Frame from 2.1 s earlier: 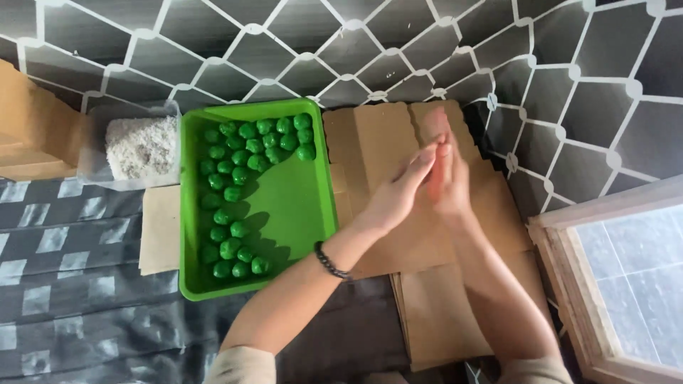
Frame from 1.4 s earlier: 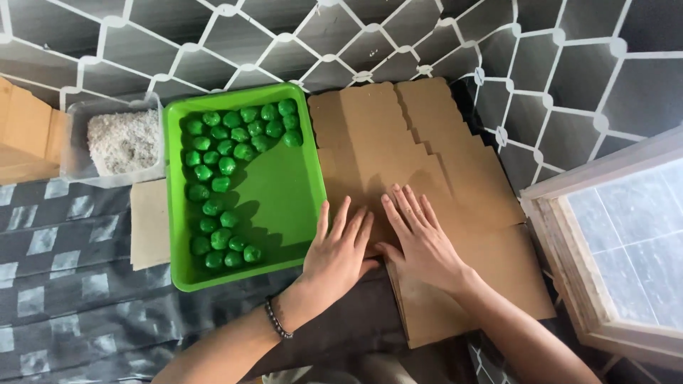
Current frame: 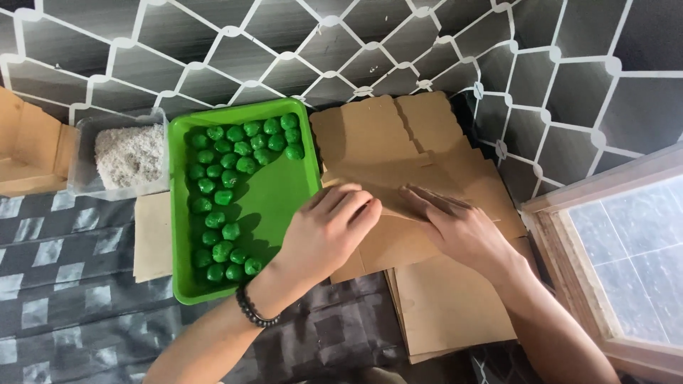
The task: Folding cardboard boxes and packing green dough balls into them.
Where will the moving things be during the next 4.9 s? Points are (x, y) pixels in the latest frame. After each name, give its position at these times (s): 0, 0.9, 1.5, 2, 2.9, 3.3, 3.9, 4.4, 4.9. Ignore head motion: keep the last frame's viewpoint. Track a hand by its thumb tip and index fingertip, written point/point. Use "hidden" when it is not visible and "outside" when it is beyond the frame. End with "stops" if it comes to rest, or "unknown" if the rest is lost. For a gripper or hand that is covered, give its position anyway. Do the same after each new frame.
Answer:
flat brown die-cut cardboard box blank: (395, 183) (584, 147) (507, 114) (402, 108) (340, 59) (316, 46) (298, 45) (313, 54) (343, 64)
left hand: (370, 204)/(372, 209) (388, 269)/(402, 238) (407, 171)/(398, 160) (334, 167)/(317, 166) (271, 112)/(256, 94) (271, 128)/(247, 101) (237, 116)/(228, 109) (249, 118)/(243, 113) (274, 129)/(272, 123)
right hand: (415, 209)/(422, 201) (570, 223)/(558, 249) (504, 206)/(525, 193) (490, 200)/(484, 197) (409, 92)/(402, 73) (387, 88)/(384, 74) (442, 78)/(396, 90) (415, 144)/(394, 130) (361, 154)/(354, 143)

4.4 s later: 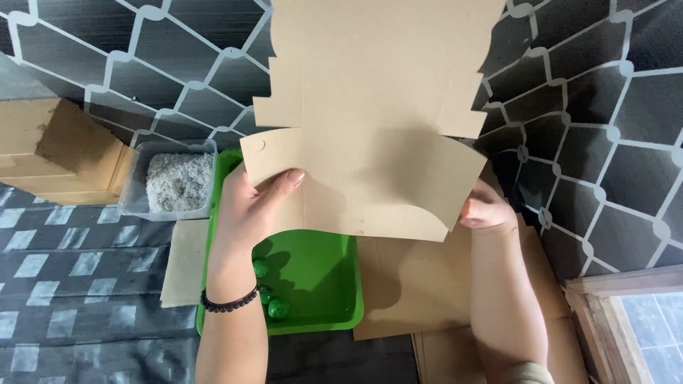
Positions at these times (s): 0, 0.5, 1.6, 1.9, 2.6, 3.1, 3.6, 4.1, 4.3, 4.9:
flat brown die-cut cardboard box blank: (371, 115) (399, 127) (392, 126) (397, 124) (476, 77) (448, 105) (430, 97) (432, 101) (445, 106) (411, 248)
left hand: (306, 173)/(300, 166) (327, 184)/(325, 176) (324, 177)/(320, 169) (311, 165)/(298, 147) (389, 207)/(372, 197) (369, 188)/(359, 175) (383, 173)/(338, 146) (354, 174)/(332, 156) (325, 176)/(307, 158) (450, 304)/(468, 276)
right hand: (459, 207)/(438, 190) (404, 212)/(396, 198) (424, 201)/(419, 212) (418, 203)/(423, 215) (429, 167)/(428, 187) (418, 184)/(407, 183) (402, 183)/(398, 194) (388, 215)/(385, 227) (413, 225)/(408, 233) (472, 276)/(476, 279)

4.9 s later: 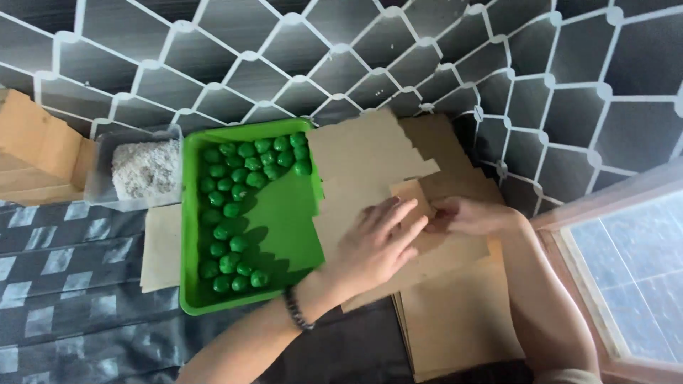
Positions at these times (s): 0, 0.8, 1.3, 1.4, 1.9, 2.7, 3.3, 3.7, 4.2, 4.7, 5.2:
flat brown die-cut cardboard box blank: (379, 203) (383, 200) (382, 198) (383, 197) (384, 195) (382, 197) (382, 199) (380, 202) (386, 199) (412, 191) (402, 188)
left hand: (417, 244)/(429, 215) (411, 256)/(406, 220) (411, 258)/(406, 221) (412, 258)/(407, 220) (410, 256)/(406, 220) (410, 256)/(405, 220) (406, 254)/(397, 218) (331, 209)/(328, 202) (349, 223)/(349, 202) (347, 223)/(378, 218) (363, 223)/(377, 235)
right hand: (438, 224)/(442, 227) (430, 233)/(415, 208) (418, 220)/(406, 185) (421, 230)/(410, 199) (418, 228)/(410, 204) (418, 220)/(406, 191) (430, 248)/(418, 222) (398, 251)/(402, 220) (367, 273)/(368, 236) (405, 255)/(386, 228) (395, 266)/(388, 252)

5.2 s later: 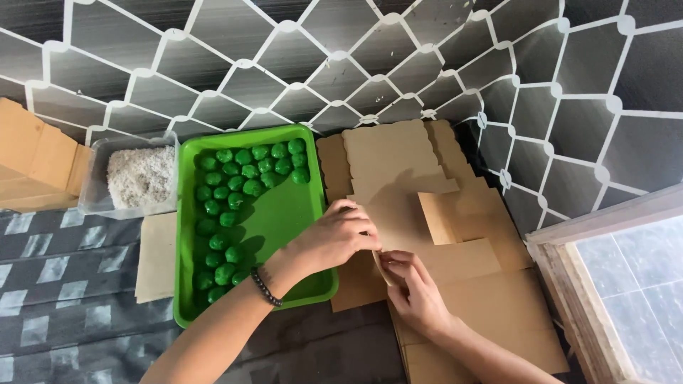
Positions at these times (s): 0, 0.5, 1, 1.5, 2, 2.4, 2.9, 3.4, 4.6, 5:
flat brown die-cut cardboard box blank: (403, 201) (398, 200) (394, 199) (397, 182) (400, 182) (398, 184) (393, 186) (386, 192) (401, 211) (395, 206)
left hand: (362, 237)/(377, 249) (366, 237)/(382, 249) (383, 243)/(389, 240) (412, 199)/(416, 202) (414, 203)/(417, 204) (413, 205)/(418, 205) (412, 205)/(414, 205) (401, 212)/(405, 213) (360, 235)/(345, 212) (358, 219)/(352, 206)
right hand: (395, 281)/(388, 267) (395, 267)/(390, 255) (409, 251)/(404, 242) (446, 201)/(444, 210) (443, 204)/(437, 203) (443, 210)/(434, 201) (425, 223)/(425, 217) (402, 251)/(393, 238) (407, 261)/(423, 227) (399, 255)/(414, 221)

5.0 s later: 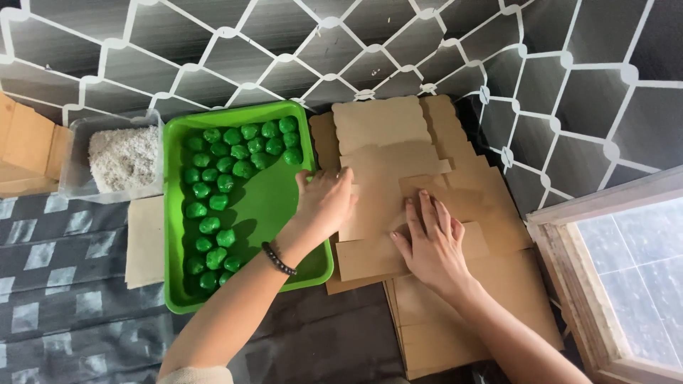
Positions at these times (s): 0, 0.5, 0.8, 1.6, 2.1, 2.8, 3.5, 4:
left hand: (352, 200)/(346, 187) (380, 190)/(374, 174) (383, 261)/(378, 216) (404, 282)/(381, 242) (404, 279)/(381, 235) (395, 282)/(375, 257) (393, 284)/(394, 243) (402, 232)/(403, 220)
right hand: (394, 237)/(410, 201) (375, 236)/(377, 205) (398, 231)/(386, 197) (357, 247)/(351, 209) (350, 221)/(350, 190) (357, 256)/(344, 245) (341, 222)/(344, 194) (441, 174)/(446, 140)

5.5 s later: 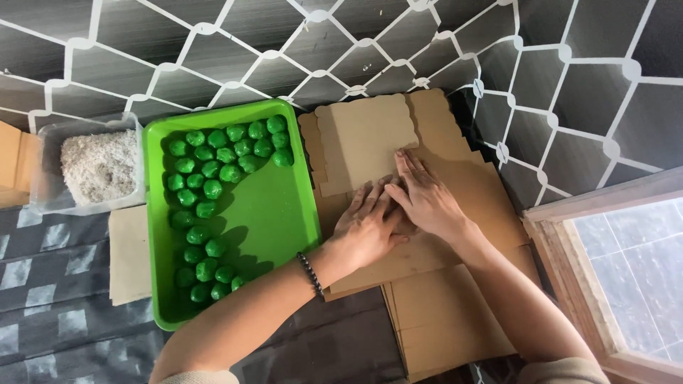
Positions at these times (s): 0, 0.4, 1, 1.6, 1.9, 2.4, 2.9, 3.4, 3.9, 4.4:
left hand: (407, 241)/(404, 205) (405, 239)/(410, 203) (408, 237)/(412, 201) (408, 239)/(409, 203) (409, 239)/(410, 204) (383, 188)/(379, 185) (350, 184)/(331, 173) (365, 187)/(354, 172) (366, 212)/(363, 186) (366, 202)/(357, 173)
right hand: (386, 188)/(397, 153) (407, 175)/(407, 152) (403, 174)/(406, 152) (408, 181)/(410, 162) (421, 188)/(416, 172) (384, 204)/(383, 179) (387, 210)/(386, 182) (362, 216)/(365, 186) (372, 214)/(370, 182) (373, 215)/(370, 183)

